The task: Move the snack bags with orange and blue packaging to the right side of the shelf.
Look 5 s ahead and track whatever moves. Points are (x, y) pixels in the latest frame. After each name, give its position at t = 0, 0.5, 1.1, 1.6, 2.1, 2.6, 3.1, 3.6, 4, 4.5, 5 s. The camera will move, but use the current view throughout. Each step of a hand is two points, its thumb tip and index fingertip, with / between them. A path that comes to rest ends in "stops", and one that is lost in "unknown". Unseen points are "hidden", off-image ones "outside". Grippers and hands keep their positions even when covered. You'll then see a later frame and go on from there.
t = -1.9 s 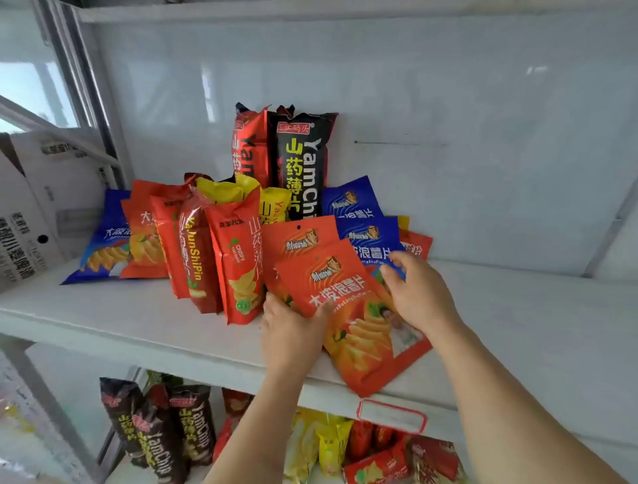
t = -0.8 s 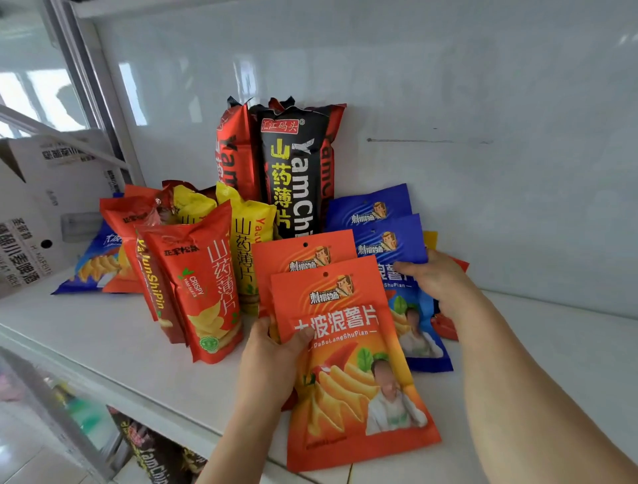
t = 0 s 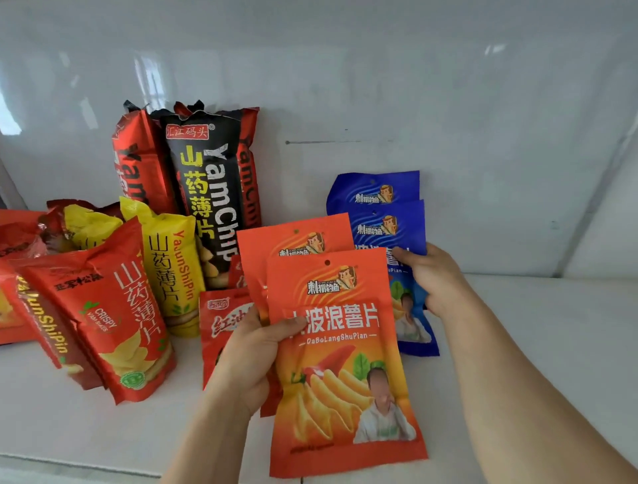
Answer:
orange wavy chip bags: (334, 347) (516, 331) (616, 317) outside outside stops
blue wavy chip bags: (387, 257) (609, 270) outside outside stops
blue wavy chip bags: outside outside outside outside outside outside outside outside (20, 289) (6, 296) (7, 297)
orange wavy chip bags: (12, 284) (12, 284) (12, 284) (12, 284) (12, 284) (12, 284) (12, 284) (12, 284) (56, 272) (68, 292) (60, 287)
left hand: (309, 320)/(297, 301) (495, 307)/(481, 290) (601, 290)/(583, 286) (568, 298)/(546, 284) (402, 392)/(396, 393) outside outside outside outside outside outside
right hand: (388, 244)/(393, 248) (588, 250)/(591, 255) outside outside (471, 378)/(452, 364) (202, 483)/(208, 456) outside outside (21, 251)/(80, 237) (40, 264)/(102, 265) (60, 260)/(67, 270)

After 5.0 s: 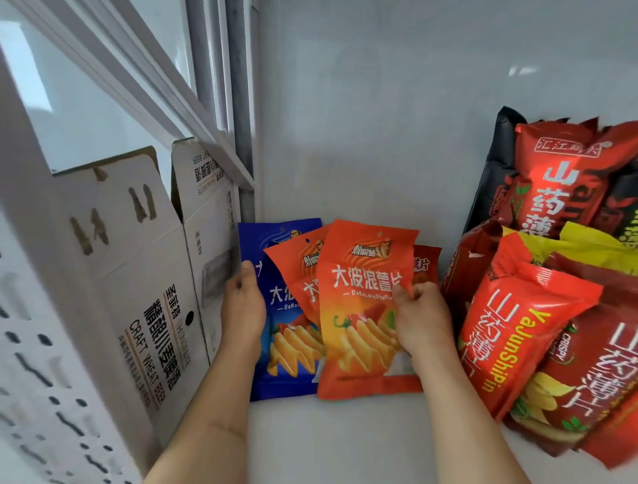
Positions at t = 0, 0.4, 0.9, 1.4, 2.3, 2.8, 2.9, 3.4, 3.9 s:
blue wavy chip bags: (284, 314) (283, 316) (285, 311) (279, 306) (268, 324) outside outside outside outside
orange wavy chip bags: (357, 307) (348, 314) (358, 307) (353, 323) (374, 472) outside hidden hidden hidden
left hand: (245, 260)/(255, 269) (241, 263)/(254, 268) (277, 284)/(258, 277) (261, 271)/(266, 272) (251, 301)/(257, 304) outside outside outside outside
right hand: (396, 281)/(401, 292) (381, 282)/(381, 289) (392, 290)/(396, 298) (368, 293)/(367, 297) (425, 423)/(412, 419) outside unknown

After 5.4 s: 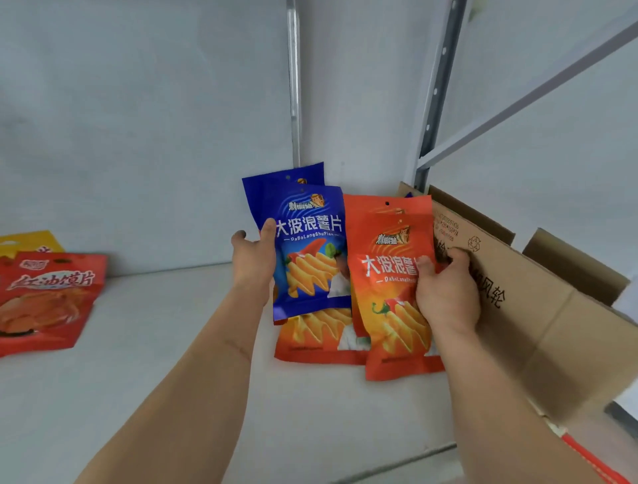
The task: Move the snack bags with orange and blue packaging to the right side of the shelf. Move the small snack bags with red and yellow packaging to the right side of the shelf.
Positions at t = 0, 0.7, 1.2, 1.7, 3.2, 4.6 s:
orange wavy chip bags: (396, 284) (404, 259) stops
small red snack bags: outside outside outside outside outside (167, 315)
small red snack bags: (45, 301) (45, 301) (45, 301) (21, 303) outside (215, 269)
left hand: (267, 218)/(245, 231) (143, 361)/(136, 369) outside outside outside (120, 280)/(110, 269)
right hand: (427, 254)/(448, 251) (218, 335)/(221, 329) outside/(7, 351) outside outside (148, 235)/(158, 227)

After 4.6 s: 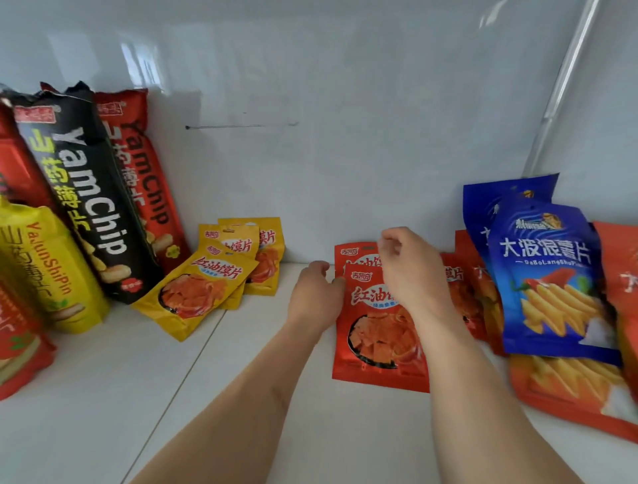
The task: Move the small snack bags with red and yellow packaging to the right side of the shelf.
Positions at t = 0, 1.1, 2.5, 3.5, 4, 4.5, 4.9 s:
small yellow snack bag: (194, 291) (209, 294) (372, 305) (337, 320) stops
small yellow snack bags: (244, 254) (238, 246) (472, 359) (443, 376) stops
left hand: (340, 273)/(326, 260) (217, 279)/(195, 262) (348, 276)/(311, 263) (121, 416)/(116, 409) outside outside outside
right hand: (383, 236)/(383, 229) (240, 242)/(250, 249) (501, 285)/(541, 270) (158, 403)/(169, 393) outside outside outside

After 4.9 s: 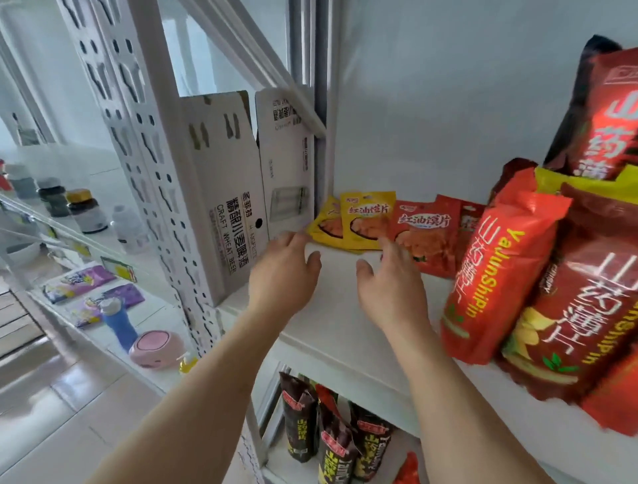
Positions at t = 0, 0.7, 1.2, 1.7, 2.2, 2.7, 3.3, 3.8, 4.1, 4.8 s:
small yellow snack bags: (354, 222) (360, 224) (344, 233) (340, 230) (328, 228) (308, 248) (393, 378) outside outside outside
small red snack bags: (434, 234) (426, 230) (399, 249) (393, 253) (382, 252) (354, 312) outside hidden hidden outside
left hand: (315, 248)/(307, 233) (360, 216)/(327, 209) (346, 223)/(336, 222) (333, 220)/(334, 216) (314, 212)/(321, 213) (296, 233)/(302, 226) (366, 324)/(371, 318) outside outside outside
right hand: (362, 258)/(381, 233) (411, 226)/(458, 233) (393, 228)/(437, 232) (388, 233)/(434, 237) (390, 234)/(394, 238) (368, 287)/(374, 290) outside unknown

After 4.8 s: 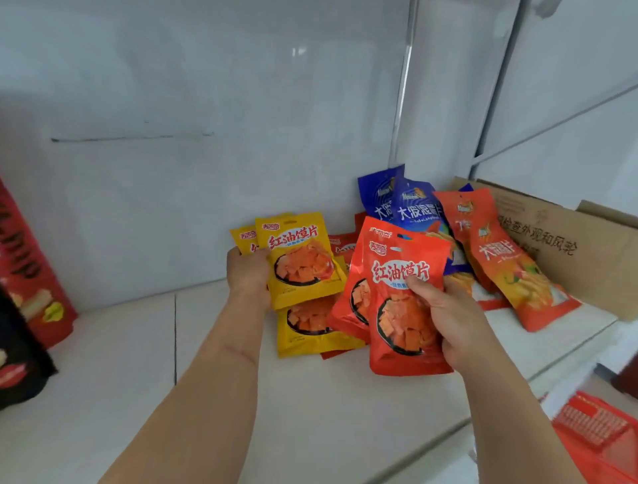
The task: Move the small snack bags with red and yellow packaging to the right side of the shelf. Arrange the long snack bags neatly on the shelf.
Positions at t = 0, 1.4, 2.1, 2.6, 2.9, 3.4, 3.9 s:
small yellow snack bags: (297, 259) (294, 246) stops
small red snack bags: (397, 297) (345, 256) (344, 238) stops
left hand: (272, 250)/(266, 243) (292, 266)/(285, 262) (109, 395)/(109, 375) outside unknown
right hand: (402, 274)/(405, 270) (359, 239)/(373, 227) (189, 351)/(194, 334) outside unknown

